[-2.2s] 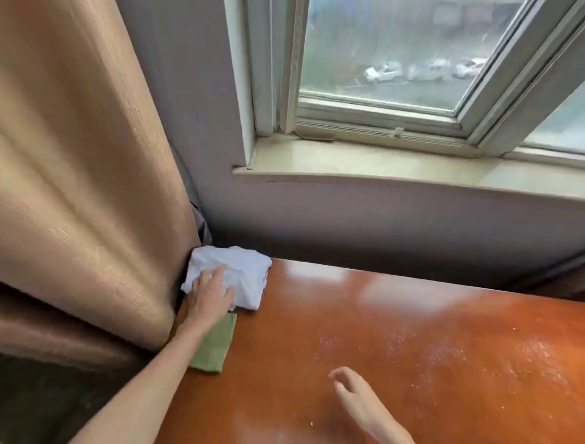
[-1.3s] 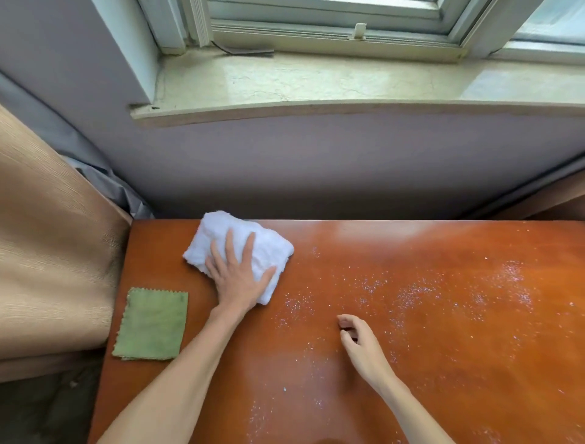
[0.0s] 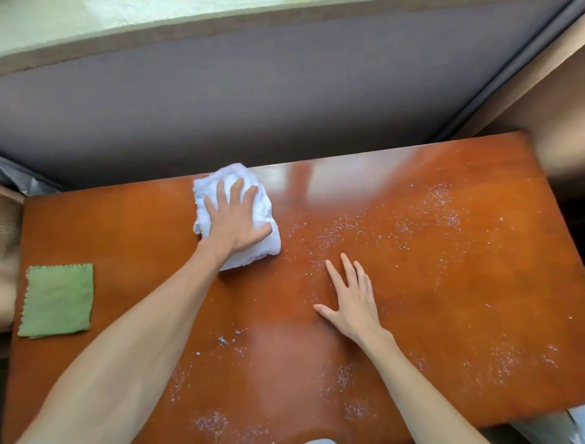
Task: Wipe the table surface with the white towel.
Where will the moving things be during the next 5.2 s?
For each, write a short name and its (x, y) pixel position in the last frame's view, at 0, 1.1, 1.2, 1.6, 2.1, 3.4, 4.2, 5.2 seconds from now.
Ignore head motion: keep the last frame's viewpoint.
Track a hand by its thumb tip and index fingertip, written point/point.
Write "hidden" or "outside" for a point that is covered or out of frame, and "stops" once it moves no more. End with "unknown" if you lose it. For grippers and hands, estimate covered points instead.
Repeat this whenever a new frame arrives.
white folded towel: (236, 216) (210, 215) (219, 213) (347, 251) (337, 301) (380, 250) (461, 231) (420, 185)
left hand: (271, 222)/(255, 189) (241, 207)/(217, 180) (249, 205)/(226, 179) (376, 258)/(361, 229) (362, 289)/(332, 269) (403, 251)/(376, 227) (488, 248)/(477, 213) (445, 186)/(425, 158)
right hand: (316, 301)/(330, 257) (363, 292)/(366, 262) (382, 296)/(388, 267) (441, 282)/(444, 254) (451, 289)/(448, 251) (522, 254)/(520, 235) (527, 254)/(523, 233) (558, 244)/(562, 229)

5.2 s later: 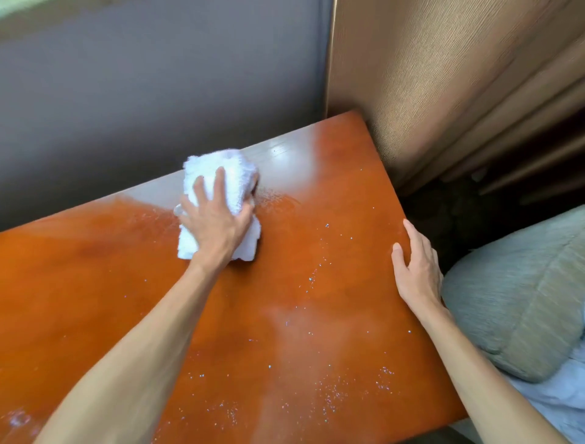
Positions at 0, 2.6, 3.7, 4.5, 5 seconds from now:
white folded towel: (219, 205) (74, 257) (294, 240) (261, 271) (367, 292)
left hand: (250, 200)/(223, 171) (103, 247)/(70, 222) (326, 234)/(288, 205) (288, 276)/(258, 237) (401, 316)/(389, 268)
right hand: (395, 244)/(405, 222) (394, 247)/(417, 221) (414, 261)/(414, 235) (422, 275)/(418, 251) (438, 301)/(424, 289)

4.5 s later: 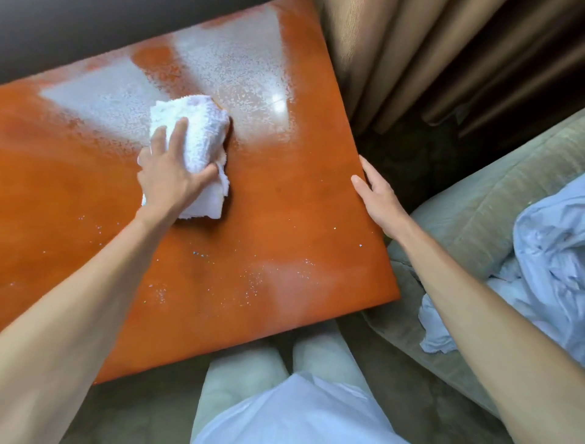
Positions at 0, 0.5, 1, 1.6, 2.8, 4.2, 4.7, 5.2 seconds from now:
white folded towel: (186, 157) (294, 185) (298, 211) (325, 217) (204, 240) (104, 294) (135, 221) (42, 268)
left hand: (214, 164)/(185, 122) (325, 210)/(319, 164) (321, 238)/(325, 186) (343, 254)/(360, 206) (240, 247)/(205, 207) (134, 276)/(93, 263) (165, 215)/(137, 188) (71, 250)/(29, 236)
right hand: (353, 174)/(356, 154) (369, 203)/(360, 196) (369, 202)/(362, 196) (384, 212)/(370, 207) (261, 210)/(255, 184) (174, 216)/(167, 192) (191, 211)/(183, 183) (187, 209)/(183, 184)

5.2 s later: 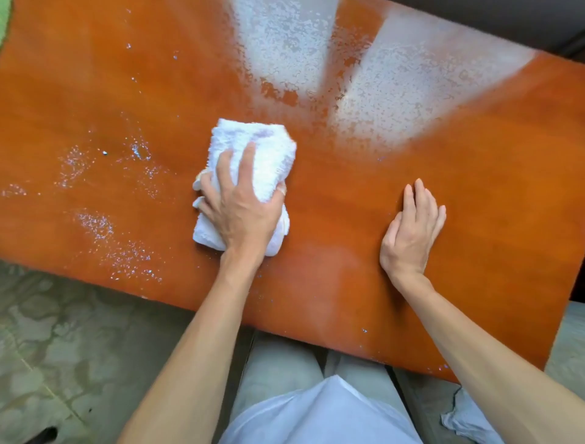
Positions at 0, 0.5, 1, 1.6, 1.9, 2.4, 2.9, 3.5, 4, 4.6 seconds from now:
white folded towel: (245, 187) (353, 240) (485, 330) (273, 296) (172, 261) (217, 250) (193, 195) (223, 234) (114, 253) (37, 246)
left hand: (280, 186)/(253, 148) (393, 253)/(358, 205) (524, 393)/(505, 317) (298, 320)/(288, 269) (203, 273)/(181, 227) (250, 268)/(230, 223) (228, 201)/(198, 160) (257, 258)/(242, 208) (141, 270)/(133, 228) (80, 258)/(47, 215)
right hand: (404, 214)/(412, 188) (468, 229)/(456, 198) (522, 267)/(517, 245) (388, 255)/(394, 228) (336, 245)/(342, 214) (307, 234)/(320, 205) (310, 233)/(325, 206) (305, 230)/(320, 205) (197, 225)/(199, 194) (188, 219)/(197, 189)

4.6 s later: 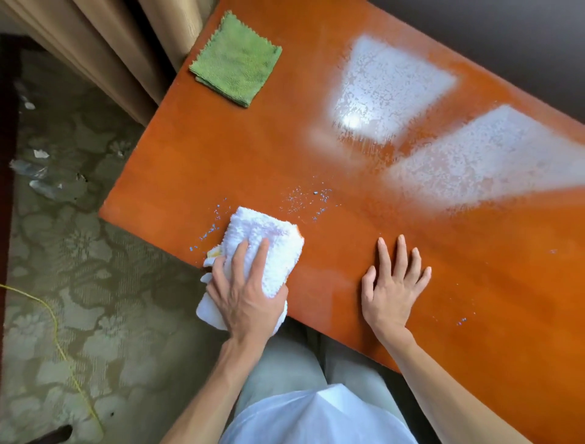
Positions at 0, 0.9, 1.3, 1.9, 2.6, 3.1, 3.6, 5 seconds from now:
white folded towel: (250, 269) (335, 210) (235, 199) (331, 240) (236, 189) (304, 170) (344, 145) (138, 188)
left hand: (281, 287)/(267, 243) (365, 217)/(352, 181) (265, 195)/(240, 162) (362, 253)/(346, 216) (263, 194)/(245, 156) (326, 185)/(330, 148) (362, 168)/(369, 124) (173, 191)/(147, 156)
right hand: (374, 268)/(384, 242) (521, 285)/(526, 263) (514, 280)/(518, 260) (504, 278)/(512, 258) (417, 247)/(439, 232) (359, 200)/(372, 176) (358, 198)/(373, 172) (322, 213)/(337, 190)

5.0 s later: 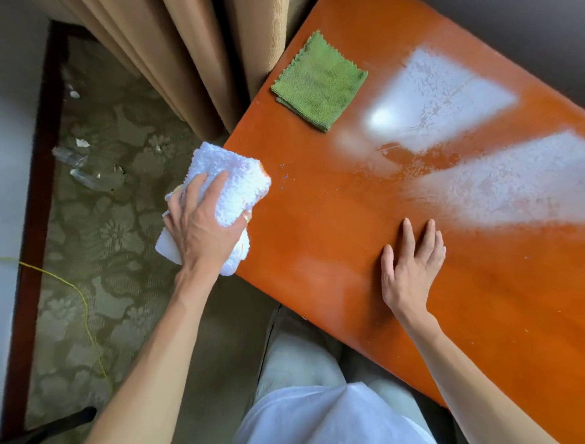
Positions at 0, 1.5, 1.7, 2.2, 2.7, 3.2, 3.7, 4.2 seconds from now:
white folded towel: (213, 209) (136, 214) (217, 229) (338, 221) (226, 197) (307, 246) (245, 180) (215, 234)
left hand: (246, 213)/(224, 177) (156, 205)/(119, 179) (235, 229)/(236, 200) (363, 238)/(368, 201) (254, 199)/(236, 160) (334, 258)/(327, 218) (272, 186)/(258, 142) (244, 238)/(219, 197)
right hand: (391, 246)/(408, 222) (405, 245)/(410, 224) (406, 245)/(410, 224) (413, 243)/(415, 225) (503, 258)/(492, 244) (554, 293)/(555, 277) (492, 257)/(493, 236) (345, 120)/(372, 106)

